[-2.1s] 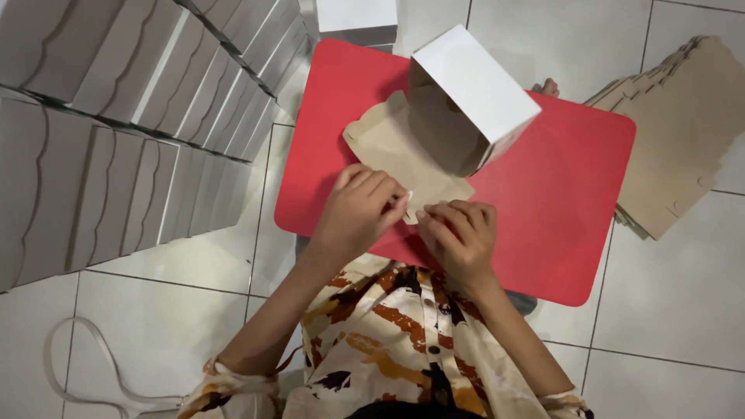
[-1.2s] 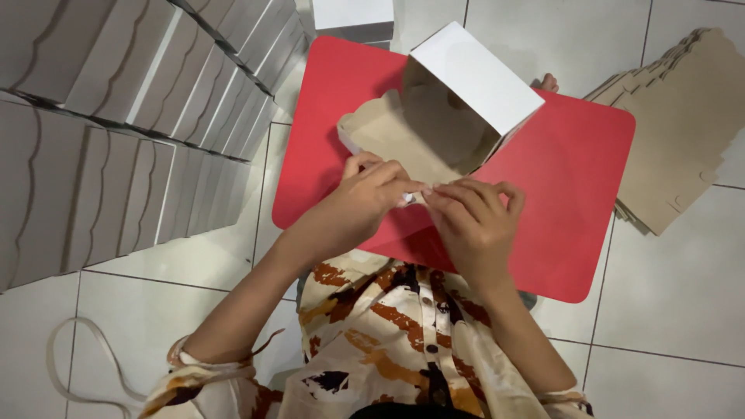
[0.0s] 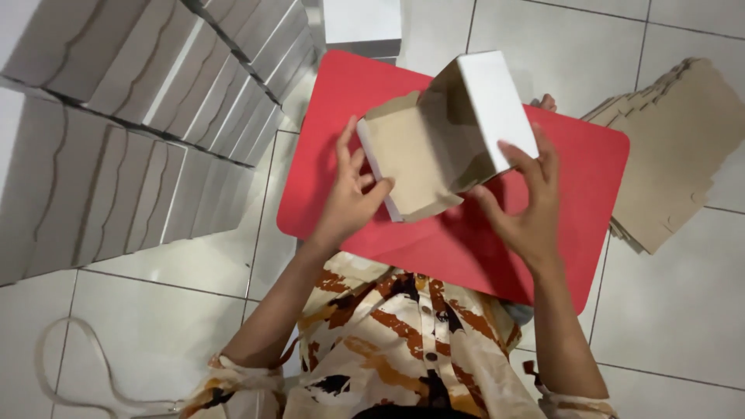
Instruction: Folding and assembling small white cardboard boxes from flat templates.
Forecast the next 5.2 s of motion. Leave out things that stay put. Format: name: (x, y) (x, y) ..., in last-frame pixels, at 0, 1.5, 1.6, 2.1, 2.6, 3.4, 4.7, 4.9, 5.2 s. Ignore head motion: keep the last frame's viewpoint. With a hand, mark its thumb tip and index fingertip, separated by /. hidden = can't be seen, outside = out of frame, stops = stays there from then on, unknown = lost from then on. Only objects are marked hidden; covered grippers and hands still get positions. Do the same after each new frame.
white cardboard box with lid: (448, 134) (437, 145) (437, 144) (446, 139) (444, 139) (438, 168) outside outside outside
left hand: (391, 185)/(348, 117) (420, 185)/(401, 120) (419, 185)/(402, 121) (435, 192)/(419, 129) (448, 207)/(432, 132) (410, 188)/(381, 148) outside outside (334, 1)/outside
right hand: (475, 184)/(507, 141) (452, 195)/(446, 175) (451, 195)/(444, 177) (453, 195)/(452, 171) (446, 197)/(446, 169) (493, 155)/(494, 125) outside outside outside

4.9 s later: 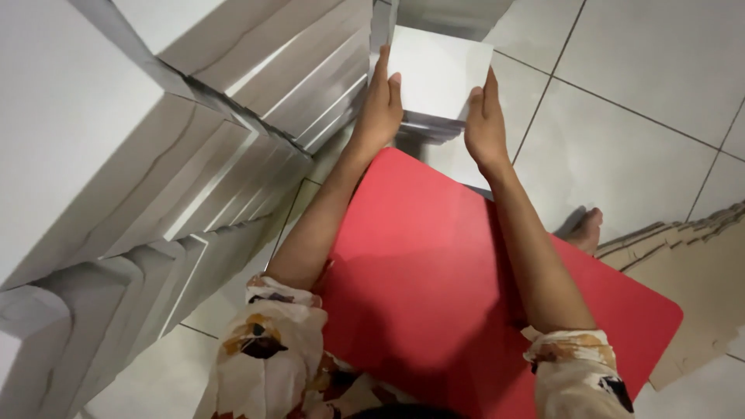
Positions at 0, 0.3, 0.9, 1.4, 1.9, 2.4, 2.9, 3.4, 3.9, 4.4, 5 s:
brown and white cardboard box template: (696, 291) (696, 291) (696, 291) (696, 291) (720, 292) outside outside (544, 319) (529, 277) (529, 276) (512, 296)
left hand: (396, 76)/(385, 47) (400, 85)/(380, 59) (607, 265)/(663, 211) (593, 295)/(630, 291) (638, 298)/(633, 304) (599, 339)/(636, 323) outside (494, 281)/(489, 220) (471, 375)/(512, 374) (432, 346)/(456, 314) (421, 373)/(438, 360)
right hand: (480, 86)/(481, 59) (481, 96)/(508, 78) (679, 333)/(698, 317) (644, 348)/(658, 328) (664, 342)/(660, 334) outside outside outside/(514, 397) (501, 352)/(533, 328) (505, 391)/(542, 341) (538, 410)/(539, 397)

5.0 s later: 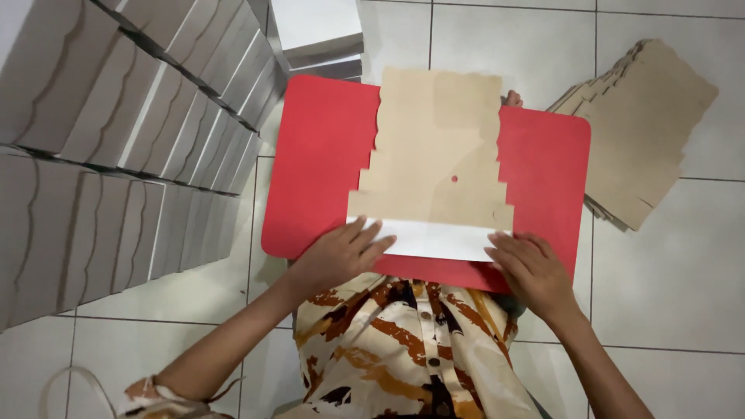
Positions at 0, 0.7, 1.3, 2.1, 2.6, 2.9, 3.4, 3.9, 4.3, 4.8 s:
brown and white cardboard box template: (436, 165) (437, 164) (433, 170) (433, 170) (444, 175) (482, 137) (442, 155) (438, 152) (429, 156) (429, 154)
left hand: (381, 255)/(391, 238) (439, 191)/(443, 158) (433, 176)/(428, 134) (416, 147)/(418, 114) (414, 110)/(417, 106) (432, 85)/(421, 68) (516, 214)/(492, 184) (486, 195)/(489, 188) (477, 208)/(493, 188) (492, 230)/(502, 195)
right hand: (494, 262)/(489, 248) (475, 158)/(482, 134) (438, 132)/(450, 117) (454, 147)/(453, 122) (495, 144)/(523, 104) (550, 136)/(564, 141) (530, 186)/(514, 195) (502, 203)/(505, 209) (494, 205)/(499, 214) (482, 199)/(503, 202)

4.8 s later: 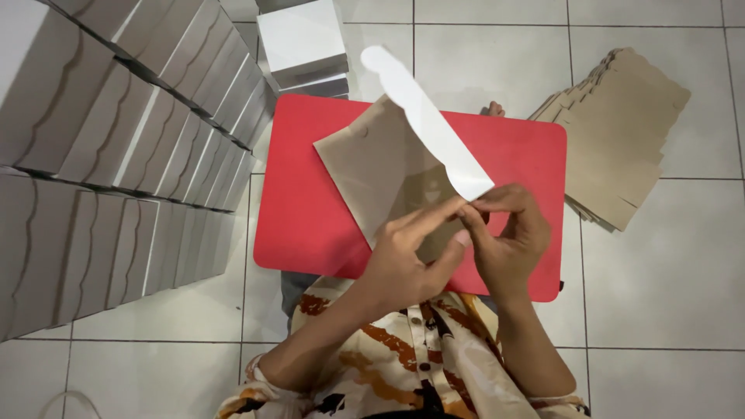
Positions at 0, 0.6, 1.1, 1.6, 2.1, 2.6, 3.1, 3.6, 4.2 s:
brown and white cardboard box template: (405, 163) (450, 193) (422, 197) (396, 209) (380, 191) (388, 186) (387, 185) (411, 183) (396, 177)
left hand: (466, 231)/(473, 198) (399, 256)/(416, 253) (414, 291)/(418, 209) (417, 261)/(449, 234) (371, 247)/(435, 232) (401, 240)/(442, 222) (388, 251)/(455, 219) (419, 241)/(419, 208) (329, 292)/(342, 268)
right hand: (458, 203)/(478, 205) (569, 182)/(588, 131) (483, 226)/(487, 219) (465, 238)/(468, 241) (448, 248)/(448, 246) (458, 227)/(461, 234) (449, 223)/(450, 224) (463, 235)/(471, 200) (519, 197)/(533, 173)

